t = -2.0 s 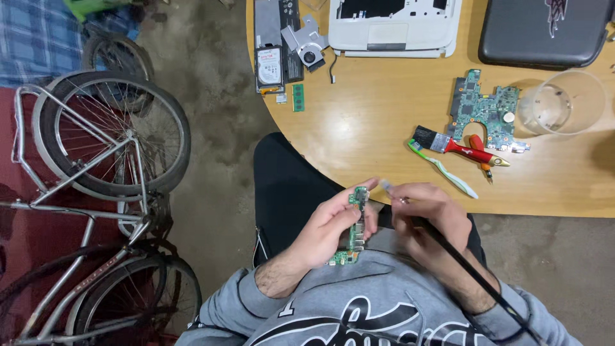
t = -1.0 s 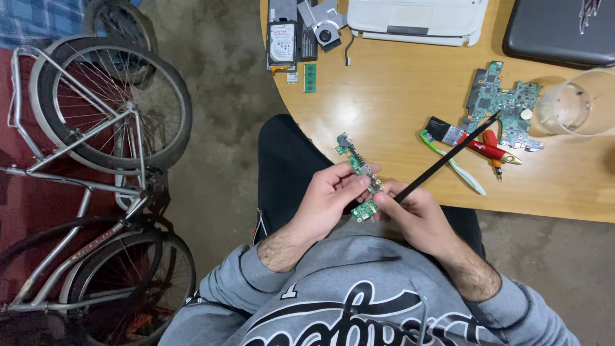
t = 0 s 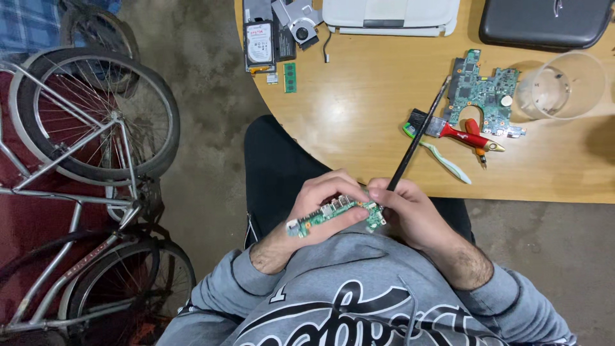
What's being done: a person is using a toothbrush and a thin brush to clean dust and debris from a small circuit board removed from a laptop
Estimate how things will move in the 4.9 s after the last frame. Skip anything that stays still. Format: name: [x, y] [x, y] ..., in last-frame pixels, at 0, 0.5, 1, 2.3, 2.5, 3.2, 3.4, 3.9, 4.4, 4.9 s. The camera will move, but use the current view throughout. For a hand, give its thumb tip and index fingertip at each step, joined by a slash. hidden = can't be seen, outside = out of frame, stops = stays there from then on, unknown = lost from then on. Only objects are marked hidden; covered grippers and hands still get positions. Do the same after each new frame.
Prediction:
small green L-shaped circuit board: [332, 211] [349, 205] [344, 212] [356, 203] [356, 201] [358, 197] [357, 201] [342, 189] [349, 200] [352, 202]
thin black brush: [414, 144] [462, 157] [485, 206] [465, 274] [463, 273] [464, 269] [464, 272] [460, 268] [468, 263] [479, 262]
left hand: [371, 214]/[370, 199] [346, 188]/[348, 153] [359, 193]/[370, 192] [353, 190]/[371, 192] [355, 189]/[372, 190] [354, 188]/[372, 188] [350, 185]/[369, 185] [355, 188]/[364, 178] [363, 193]/[366, 188] [361, 196]/[365, 188]
right hand: [366, 192]/[364, 197] [381, 189]/[379, 195] [424, 187]/[414, 182] [382, 211]/[392, 237] [379, 208]/[391, 231] [381, 205]/[391, 227] [372, 219]/[381, 227] [386, 212]/[393, 219] [393, 221]/[441, 225] [398, 212]/[436, 227]

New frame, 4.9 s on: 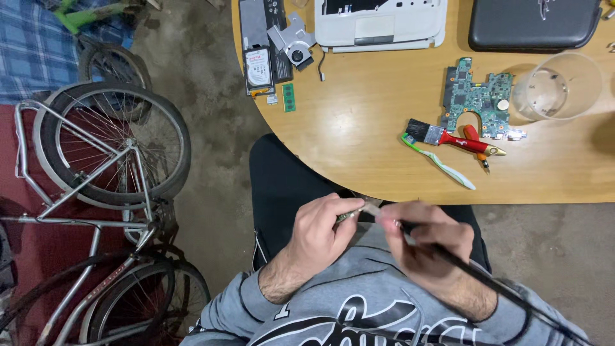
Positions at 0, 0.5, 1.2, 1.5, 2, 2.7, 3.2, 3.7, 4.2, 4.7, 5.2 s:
small green L-shaped circuit board: [345, 216] [342, 206] [392, 167] [414, 144] [458, 101] [429, 98] [434, 95] stops
thin black brush: [471, 271] [426, 193] [518, 155] [516, 151] [515, 139] [512, 133] [504, 128] [395, 148] [392, 143] stops
green RAM module: [288, 97] [288, 97] [288, 97] [288, 97] [288, 97] [288, 97] [288, 97] [288, 97] [288, 97] [288, 97] [298, 123]
left hand: [354, 210]/[357, 202] [345, 200]/[351, 186] [377, 187]/[381, 173] [402, 137]/[399, 138] [466, 86]/[462, 85] [434, 82]/[430, 84] [427, 80]/[421, 85] [357, 150]/[350, 156] [338, 159]/[328, 168] [300, 120]/[284, 101] [299, 126]/[288, 120]
right hand: [389, 224]/[427, 238] [389, 190]/[384, 207] [430, 172]/[433, 172] [437, 177]/[438, 175] [451, 172]/[451, 169] [449, 169]/[448, 166] [460, 162]/[451, 156] [409, 179]/[415, 164] [391, 187]/[396, 176] [358, 194]/[366, 187] [345, 178]/[345, 170]

